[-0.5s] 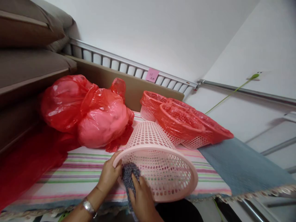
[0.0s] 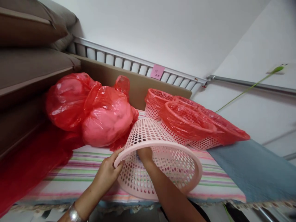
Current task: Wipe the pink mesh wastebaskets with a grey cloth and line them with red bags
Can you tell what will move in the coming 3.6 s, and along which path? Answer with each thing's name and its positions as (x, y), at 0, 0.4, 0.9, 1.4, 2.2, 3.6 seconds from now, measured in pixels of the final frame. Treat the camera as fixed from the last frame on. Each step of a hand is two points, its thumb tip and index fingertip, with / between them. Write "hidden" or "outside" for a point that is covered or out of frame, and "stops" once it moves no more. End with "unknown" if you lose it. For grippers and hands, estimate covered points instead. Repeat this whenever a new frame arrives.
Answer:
pink mesh wastebasket: (155, 158) (155, 159) (156, 159) (155, 158) (154, 160) (149, 162)
grey cloth: (139, 154) (138, 157) (137, 164) (145, 159) (144, 166) hidden
left hand: (122, 160)/(124, 148) (121, 168)/(123, 161) (122, 166)/(125, 154) (120, 162)/(124, 153) (118, 157)/(121, 148) (120, 165)/(122, 152)
right hand: (139, 141)/(141, 136) (138, 150)/(139, 143) (140, 168)/(140, 157) (145, 150)/(140, 151) (150, 160)/(141, 163) unknown

